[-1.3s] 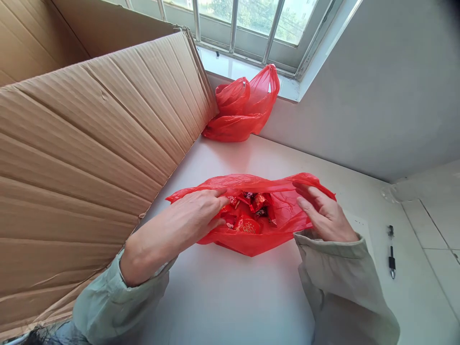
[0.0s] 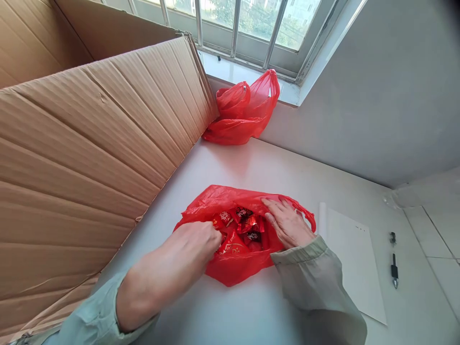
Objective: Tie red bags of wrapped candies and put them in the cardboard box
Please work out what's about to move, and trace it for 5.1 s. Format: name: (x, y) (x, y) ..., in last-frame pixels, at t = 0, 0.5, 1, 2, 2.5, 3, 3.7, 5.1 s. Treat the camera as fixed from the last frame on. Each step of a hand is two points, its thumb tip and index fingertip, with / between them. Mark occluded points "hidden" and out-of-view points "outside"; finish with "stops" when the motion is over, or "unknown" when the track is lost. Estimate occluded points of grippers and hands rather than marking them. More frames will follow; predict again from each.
red plastic bag of candies: (239, 232) (239, 226) (235, 227) (240, 227) (242, 226) (233, 230) (227, 234) (230, 238)
left hand: (202, 246)/(216, 256) (197, 215)/(224, 201) (212, 214)/(219, 227) (234, 213)/(250, 208) unknown
right hand: (269, 213)/(262, 202) (274, 209)/(261, 201) (252, 230)/(244, 210) (267, 228)/(265, 218) (262, 232)/(258, 215) (269, 226)/(264, 217) (224, 250)/(230, 249) (242, 269)/(231, 260)

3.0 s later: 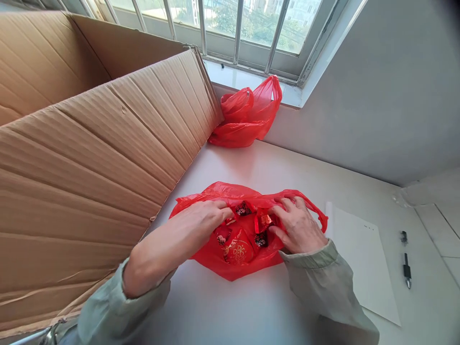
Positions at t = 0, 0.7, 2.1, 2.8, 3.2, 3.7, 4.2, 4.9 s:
red plastic bag of candies: (241, 228) (234, 232) (238, 236) (232, 236) (232, 234) (236, 236) stops
left hand: (207, 213)/(236, 223) (212, 253)/(203, 257) (218, 252)/(227, 260) (215, 232)/(216, 228) (214, 224)/(216, 229) (218, 228)/(219, 227) (221, 231)/(223, 231) (216, 256)/(224, 250)
right hand: (275, 224)/(270, 216) (232, 248)/(237, 247) (250, 266)/(239, 257) (242, 267)/(237, 247) (233, 260)/(226, 250) (245, 243)/(245, 233) (249, 243)/(250, 235) (250, 244)/(249, 234)

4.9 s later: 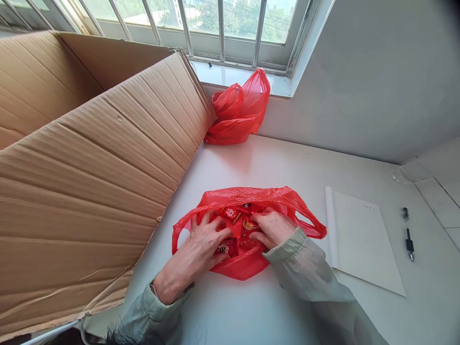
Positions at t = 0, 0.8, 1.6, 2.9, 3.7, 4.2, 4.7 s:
red plastic bag of candies: (241, 230) (241, 225) (242, 225) (243, 225) (248, 222) (248, 225) (247, 221)
left hand: (223, 249)/(230, 243) (220, 230)/(234, 218) (234, 238)/(232, 240) (220, 213)/(227, 216) (249, 237)/(251, 235) (241, 231)/(246, 234) (245, 240)/(246, 229)
right hand: (254, 235)/(252, 225) (246, 237)/(244, 225) (257, 240)/(249, 232) (274, 228)/(268, 222) (280, 239)/(278, 241) (277, 229)/(275, 232) (260, 236)/(264, 227)

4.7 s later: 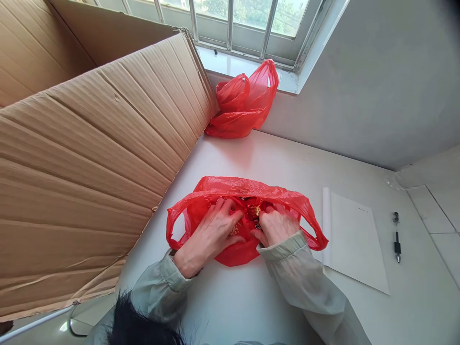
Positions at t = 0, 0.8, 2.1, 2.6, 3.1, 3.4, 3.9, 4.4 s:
red plastic bag of candies: (244, 217) (246, 216) (244, 217) (246, 217) (256, 213) (253, 214) (250, 216) (250, 217)
dark wrapped candy: (257, 222) (264, 224) (252, 218) (246, 221) (253, 228) (258, 232) stops
left hand: (241, 235)/(242, 224) (250, 233)/(253, 218) (255, 223)/(248, 218) (250, 223)/(248, 222) (255, 232)/(259, 229) (260, 236)/(264, 230) (242, 213)/(250, 202) (254, 226)/(261, 214)
right hand: (256, 232)/(261, 223) (276, 228)/(262, 222) (261, 219)/(255, 209) (278, 214)/(270, 213) (278, 224)/(289, 236) (272, 217)/(280, 219) (278, 220)/(277, 222) (272, 226)/(270, 219)

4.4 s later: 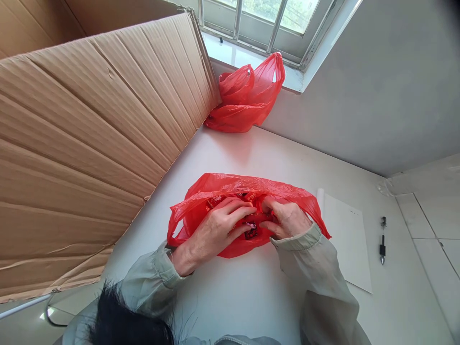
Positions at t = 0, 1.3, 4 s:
left hand: (248, 222)/(256, 210) (246, 221)/(247, 222) (206, 195)/(206, 206)
right hand: (266, 223)/(264, 216) (264, 226)/(262, 219) (232, 224)/(227, 207)

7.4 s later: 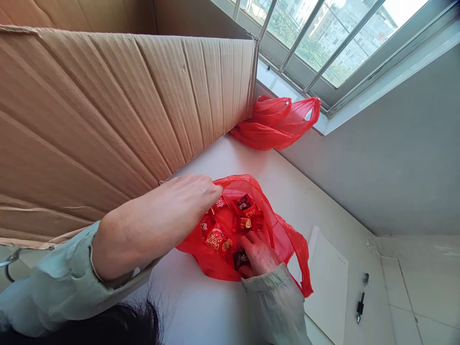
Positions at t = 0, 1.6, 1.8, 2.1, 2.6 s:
left hand: (193, 199)/(213, 213) (200, 198)/(205, 217) (210, 199)/(206, 212) (221, 184)/(225, 191) (227, 179)/(243, 181)
right hand: (249, 267)/(238, 248) (212, 231)/(213, 216) (208, 233)/(208, 216) (253, 213)/(243, 202) (276, 213)/(268, 197)

